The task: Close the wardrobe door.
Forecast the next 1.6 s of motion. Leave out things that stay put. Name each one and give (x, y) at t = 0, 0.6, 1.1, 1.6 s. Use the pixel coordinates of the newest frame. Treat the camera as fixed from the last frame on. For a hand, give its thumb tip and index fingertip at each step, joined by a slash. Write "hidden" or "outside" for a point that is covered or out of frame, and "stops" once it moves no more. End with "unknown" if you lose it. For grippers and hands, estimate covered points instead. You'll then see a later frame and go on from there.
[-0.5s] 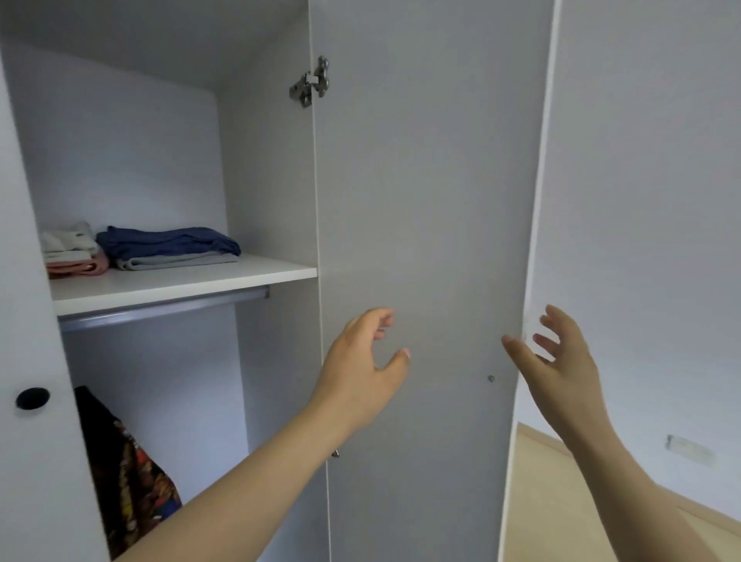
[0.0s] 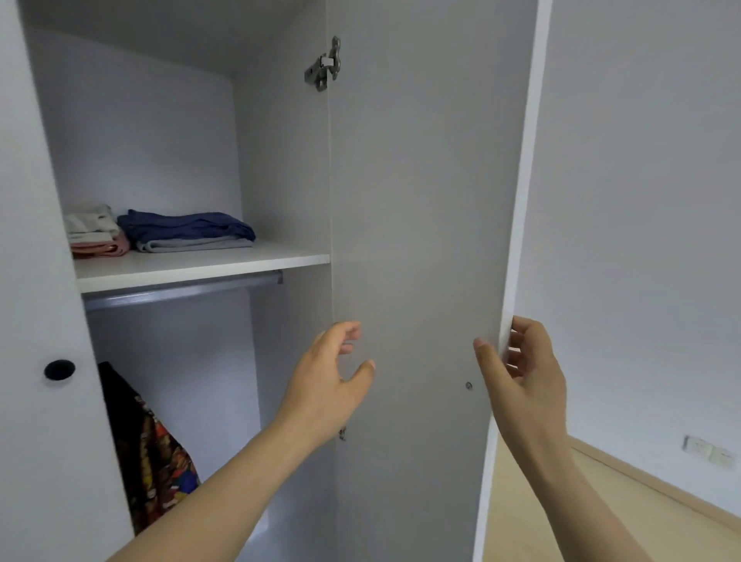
white wardrobe door with black knob: (419, 272) (293, 288) (249, 281) (248, 268)
left hand: (368, 360)/(360, 324) (167, 402)/(156, 358) outside outside
right hand: (482, 340)/(492, 331) (241, 367)/(278, 336) (89, 333)/(124, 329) (83, 322)/(112, 313)

